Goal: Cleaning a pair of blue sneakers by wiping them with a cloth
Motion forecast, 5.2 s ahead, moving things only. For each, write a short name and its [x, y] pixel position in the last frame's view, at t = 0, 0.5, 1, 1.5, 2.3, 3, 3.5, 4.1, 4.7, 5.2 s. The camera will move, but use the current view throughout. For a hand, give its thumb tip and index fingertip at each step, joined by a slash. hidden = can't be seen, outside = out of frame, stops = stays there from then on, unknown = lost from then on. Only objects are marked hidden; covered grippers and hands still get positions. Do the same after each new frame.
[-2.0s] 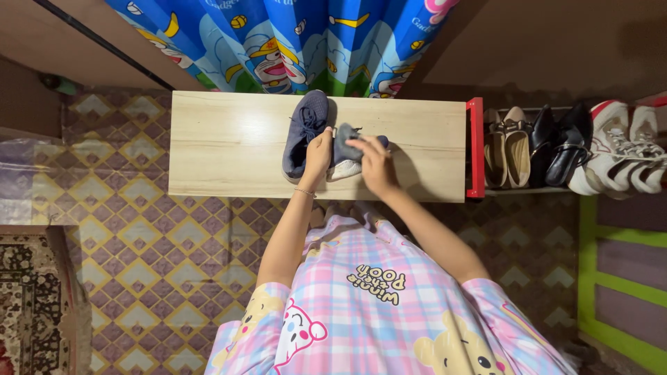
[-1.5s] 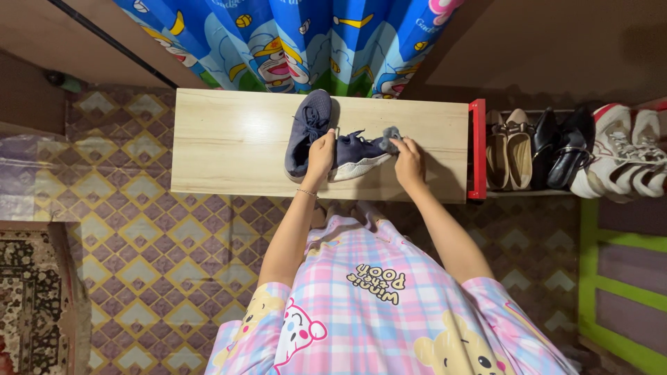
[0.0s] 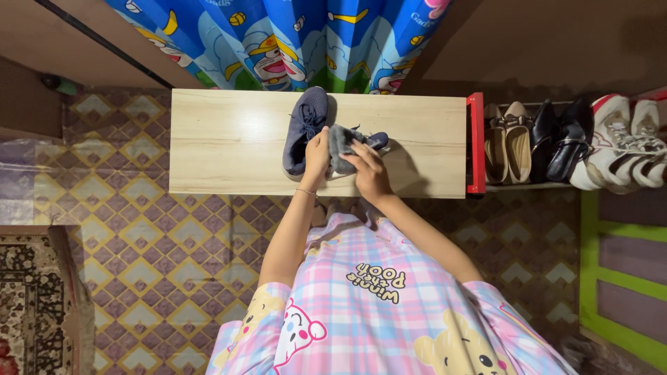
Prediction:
navy blue sneaker: [356, 152] [356, 152] [355, 150] [359, 147] [347, 130] [339, 134] [339, 138] [346, 138] [353, 142] [363, 152]
gray cloth: [344, 147] [395, 138] [340, 151] [403, 135] [372, 128] [355, 132] [362, 133] [384, 128] [381, 132] [352, 154]
left hand: [326, 130]/[334, 142] [325, 132]/[333, 143] [324, 130]/[332, 138] [327, 131]/[336, 142] [320, 132]/[339, 132] [318, 145]/[333, 146] [315, 151]/[330, 153] [317, 149]/[333, 149] [329, 139]/[334, 146] [338, 134]/[342, 144]
right hand: [358, 159]/[340, 155] [406, 153]/[397, 141] [358, 162]/[338, 159] [414, 146]/[407, 132] [381, 145]/[370, 138] [368, 149]/[356, 138] [370, 144]/[357, 132] [392, 142]/[385, 130] [390, 136]/[384, 126] [368, 156]/[349, 156]

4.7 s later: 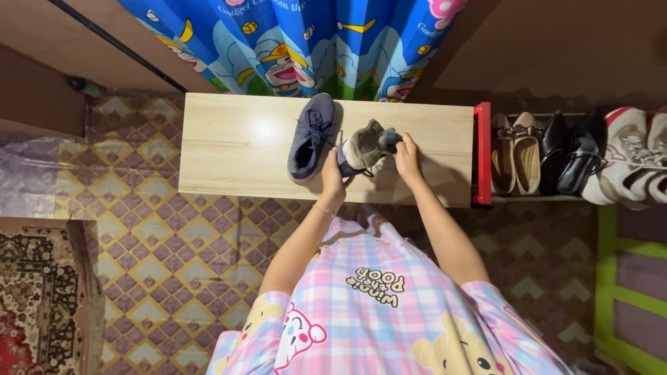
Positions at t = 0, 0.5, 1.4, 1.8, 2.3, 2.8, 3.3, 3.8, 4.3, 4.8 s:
navy blue sneaker: [362, 149] [371, 160] [373, 163] [372, 167] [364, 171] [365, 172] [377, 170] [374, 160] stops
gray cloth: [390, 140] [359, 161] [361, 157] [399, 147] [380, 156] [369, 155] [407, 154] [418, 147] [415, 144] [388, 144]
left hand: [338, 145]/[342, 152] [347, 141]/[351, 151] [347, 144]/[351, 156] [353, 147]/[355, 157] [349, 151]/[351, 159] [354, 152]/[353, 164] [375, 176]/[362, 176] [355, 192]/[347, 181] [369, 164]/[365, 169] [368, 162]/[362, 168]
right hand: [398, 144]/[392, 134] [376, 163]/[356, 163] [382, 159]/[361, 158] [411, 153]/[394, 147] [397, 163]/[382, 161] [387, 172]/[365, 163] [419, 164]/[406, 155] [434, 156]/[425, 136] [428, 151]/[422, 134] [401, 158]/[390, 145]

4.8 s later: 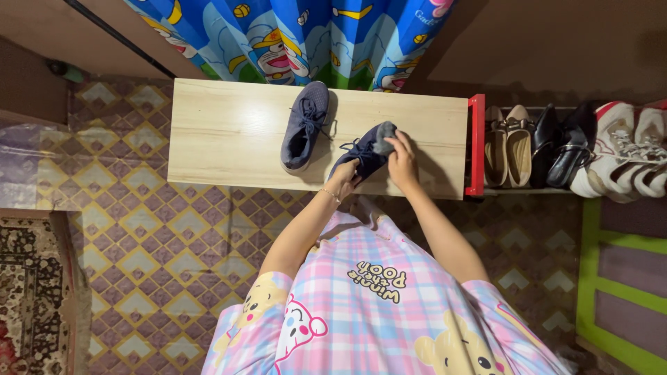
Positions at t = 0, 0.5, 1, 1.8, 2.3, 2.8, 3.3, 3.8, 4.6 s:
navy blue sneaker: [365, 154] [353, 147] [354, 157] [355, 150] stops
gray cloth: [384, 139] [387, 134] [381, 129] [391, 129] [357, 147] [363, 139] [397, 135] [352, 154] [388, 132]
left hand: [363, 157]/[357, 163] [344, 148]/[346, 150] [345, 147]/[352, 151] [339, 146]/[343, 153] [336, 143]/[345, 150] [337, 144]/[343, 150] [341, 144]/[345, 149] [337, 141]/[342, 149] [335, 144]/[339, 151]
right hand: [397, 152]/[386, 139] [394, 147]/[391, 134] [387, 144]/[377, 125] [399, 147]/[390, 127] [368, 159]/[351, 151] [373, 148]/[358, 135] [402, 151]/[391, 135] [362, 171]/[341, 153] [392, 154]/[384, 132]

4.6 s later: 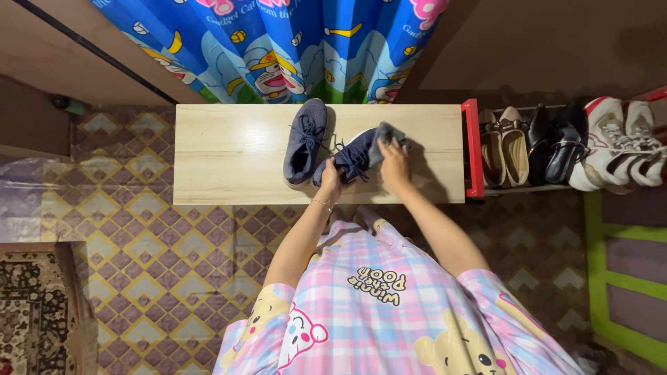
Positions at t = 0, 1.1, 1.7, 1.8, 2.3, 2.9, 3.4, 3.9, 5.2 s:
gray cloth: [385, 141] [358, 144] [387, 133] [387, 133] [358, 140] [344, 151] [389, 133] [366, 143] [407, 148]
left hand: [334, 156]/[339, 163] [339, 158]/[345, 164] [342, 159]/[345, 164] [343, 159]/[346, 164] [346, 165]/[349, 169] [347, 170]/[352, 171] [350, 166]/[351, 169] [351, 164]/[353, 167] [341, 179]/[340, 176]
right hand: [390, 162]/[381, 141] [365, 160]/[350, 148] [394, 142]/[387, 130] [387, 145]/[381, 130] [360, 154]/[349, 151] [345, 165]/[331, 165] [389, 142]/[381, 132] [374, 161]/[362, 155] [416, 138]/[420, 140]

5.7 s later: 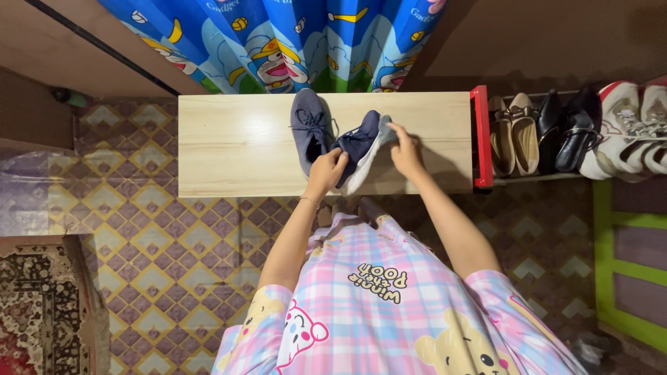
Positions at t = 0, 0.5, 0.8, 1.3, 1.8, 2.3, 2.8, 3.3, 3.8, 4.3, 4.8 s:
navy blue sneaker: [357, 149] [355, 148] [351, 153] [348, 155] [350, 149] [347, 156] [349, 154] [347, 156] [351, 156] [371, 156] [369, 158]
gray cloth: [386, 131] [355, 161] [364, 138] [368, 137] [345, 169] [367, 127] [348, 158] [365, 125] [382, 122] [412, 120] [390, 135]
left hand: [346, 154]/[344, 162] [336, 149]/[341, 159] [335, 148]/[341, 155] [332, 149]/[338, 156] [332, 148]/[336, 158] [329, 152]/[333, 163] [330, 151]/[333, 164] [329, 153]/[333, 164] [343, 163]/[334, 172] [360, 184]/[354, 180] [354, 164]/[353, 167]
right hand: [397, 146]/[388, 125] [367, 165]/[347, 165] [381, 148]/[357, 140] [385, 150]/[363, 142] [355, 178]/[336, 178] [383, 137]/[362, 129] [360, 163]/[345, 165] [381, 130]/[359, 126] [395, 123]/[379, 117] [423, 128]/[410, 111] [404, 145]/[386, 130]

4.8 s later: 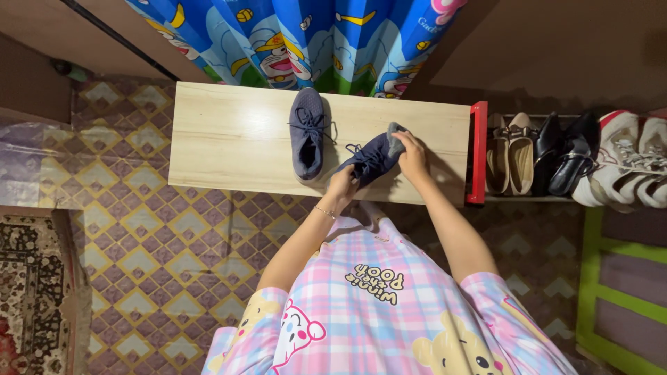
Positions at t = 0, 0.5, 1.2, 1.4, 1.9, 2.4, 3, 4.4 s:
gray cloth: [395, 140] [395, 142] [372, 155] [374, 162] [404, 143] [367, 163] [380, 159] [399, 129]
left hand: [355, 165]/[354, 168] [366, 164]/[362, 169] [350, 156]/[358, 161] [353, 159]/[361, 164] [356, 160]/[360, 166] [354, 158]/[361, 165] [354, 160]/[361, 166] [417, 168]/[380, 128]
right hand: [407, 151]/[392, 134] [406, 155]/[390, 138] [379, 170]/[361, 154] [386, 175]/[365, 161] [404, 156]/[392, 141] [380, 176]/[359, 163] [386, 173]/[368, 156] [398, 137]/[401, 119]

